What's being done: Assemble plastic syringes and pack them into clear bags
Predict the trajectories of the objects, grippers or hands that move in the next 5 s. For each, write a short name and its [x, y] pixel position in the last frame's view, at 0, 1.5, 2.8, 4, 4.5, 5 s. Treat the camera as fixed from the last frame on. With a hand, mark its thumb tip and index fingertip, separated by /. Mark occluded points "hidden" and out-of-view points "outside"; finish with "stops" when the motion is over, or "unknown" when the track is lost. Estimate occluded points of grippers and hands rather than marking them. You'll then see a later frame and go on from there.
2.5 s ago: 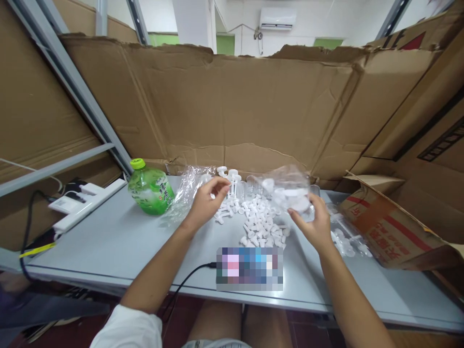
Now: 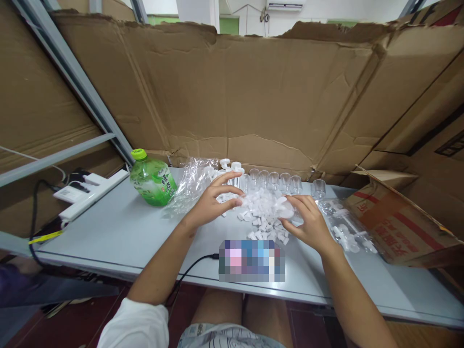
clear bag with a syringe: [268, 205] [276, 225] [264, 227] [260, 223] [259, 221] [260, 225]
left hand: [241, 199]/[244, 196] [270, 218]/[276, 195] [264, 208]/[262, 196] [259, 204]/[259, 196] [258, 208]/[259, 198] [256, 201]/[258, 195]
right hand: [283, 217]/[283, 198] [289, 220]/[268, 209] [276, 204]/[276, 200] [279, 203]/[278, 197] [266, 218]/[263, 207] [276, 207]/[271, 200]

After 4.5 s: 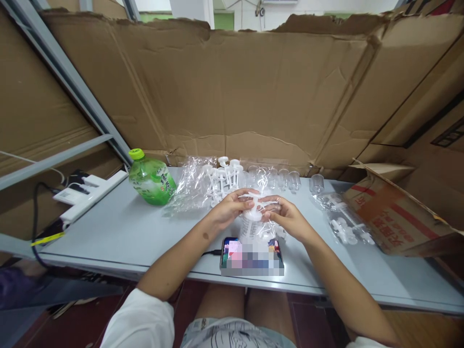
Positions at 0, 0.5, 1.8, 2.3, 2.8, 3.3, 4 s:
clear bag with a syringe: [257, 217] [259, 221] [264, 232] [267, 222] [264, 214] [266, 210] [263, 209]
left hand: [256, 204]/[258, 194] [254, 197]/[256, 191] [242, 204]/[250, 213] [261, 213]/[261, 199] [256, 204]/[254, 194] [259, 211]/[250, 205] [254, 204]/[250, 206]
right hand: [265, 214]/[262, 203] [274, 202]/[269, 196] [277, 206]/[273, 202] [281, 201]/[280, 192] [283, 199]/[281, 183] [279, 201]/[281, 202] [279, 200]/[279, 199]

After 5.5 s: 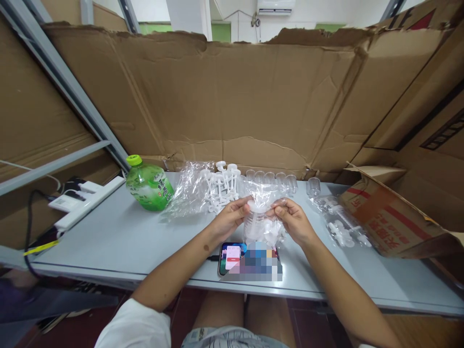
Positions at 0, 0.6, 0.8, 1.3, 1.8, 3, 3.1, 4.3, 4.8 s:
clear bag with a syringe: [261, 215] [268, 220] [283, 217] [330, 223] [325, 218] stops
clear ribbed syringe barrel: [313, 188] [313, 188] [313, 188] [313, 188] [311, 185] [278, 202] [276, 204] [270, 206] [270, 208]
left hand: [250, 206]/[256, 200] [251, 207]/[259, 207] [256, 209]/[259, 194] [247, 202]/[249, 196] [241, 198]/[244, 194] [244, 214]/[249, 215] [245, 212]/[250, 213] [250, 211]/[250, 202] [249, 213]/[252, 204]
right hand: [275, 208]/[273, 208] [278, 209]/[275, 208] [293, 202]/[290, 202] [326, 209]/[326, 210] [310, 186]/[317, 185] [274, 208]/[279, 193] [271, 209]/[274, 195] [273, 214]/[277, 199] [274, 212]/[276, 204]

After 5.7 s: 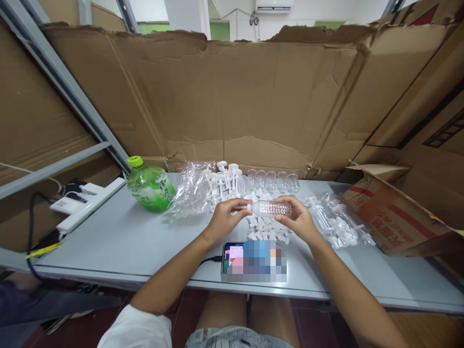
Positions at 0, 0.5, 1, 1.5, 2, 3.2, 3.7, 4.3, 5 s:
right hand: [275, 216]/[277, 203] [277, 211]/[275, 204] [276, 221]/[276, 204] [276, 220]/[278, 209] [276, 221]/[277, 205] [276, 206]/[274, 206] stops

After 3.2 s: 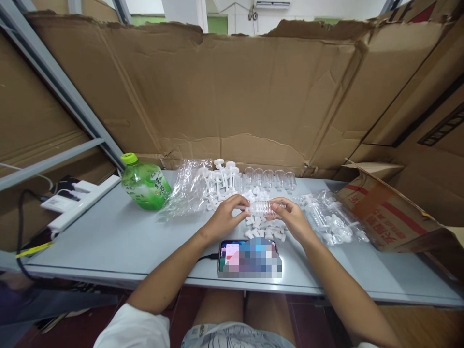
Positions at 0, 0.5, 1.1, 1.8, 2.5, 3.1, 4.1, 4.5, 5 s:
clear ribbed syringe barrel: [267, 208] [267, 207] [267, 206] [265, 207] [267, 208] [267, 209] [284, 198] stops
long white syringe nozzle: [244, 208] [244, 207] [244, 206] [243, 206] [242, 208] [241, 209] [282, 190] [298, 183] [298, 183]
left hand: [251, 213]/[249, 208] [250, 212]/[250, 206] [251, 211]/[247, 204] [249, 205]/[247, 205] [251, 214]/[249, 214] [250, 213]/[244, 211] [226, 189]/[226, 187] [230, 185]/[226, 179] [225, 179]/[222, 175]
right hand: [272, 204]/[271, 204] [272, 204]/[270, 203] [273, 204]/[271, 202] [270, 206]/[271, 203] [271, 207]/[271, 203] [268, 217]/[270, 204] [278, 203]/[280, 193] stops

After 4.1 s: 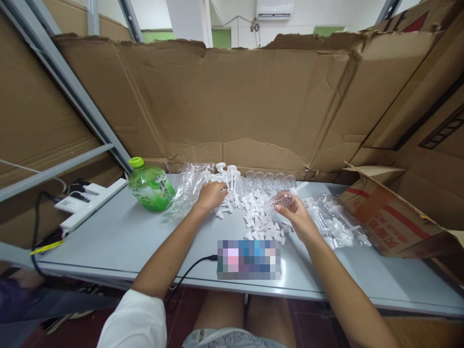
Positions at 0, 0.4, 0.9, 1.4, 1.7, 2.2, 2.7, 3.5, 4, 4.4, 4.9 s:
clear ribbed syringe barrel: [283, 200] [282, 200] [283, 200] [290, 196] [288, 194] [280, 202] [281, 206] [273, 208] [272, 203] [287, 196] [286, 194]
long white syringe nozzle: [281, 193] [297, 186] [297, 186] [317, 192] [317, 191] [309, 193] [315, 201] [301, 204] [300, 191] [308, 184] [311, 177]
white syringe plunger with cap: [221, 174] [220, 174] [221, 174] [223, 181] [254, 196] [257, 206] [261, 207] [254, 210] [254, 208] [266, 203] [265, 207]
left hand: [227, 191]/[227, 190] [231, 188]/[227, 182] [226, 183]/[224, 178] [225, 190]/[228, 183] [239, 209]/[248, 204] [254, 216]/[260, 199] [266, 216]/[261, 198] [261, 221]/[259, 203] [266, 219]/[260, 197] [255, 209]/[256, 206] [260, 218]/[256, 217]
right hand: [277, 205]/[279, 195] [276, 206]/[277, 196] [275, 205]/[277, 196] [287, 199]/[290, 189] [292, 198]/[293, 193] [282, 206]/[279, 194] [281, 213]/[282, 197] [266, 214]/[268, 202] [272, 208]/[272, 195] [287, 197]/[287, 191] [268, 214]/[267, 193]

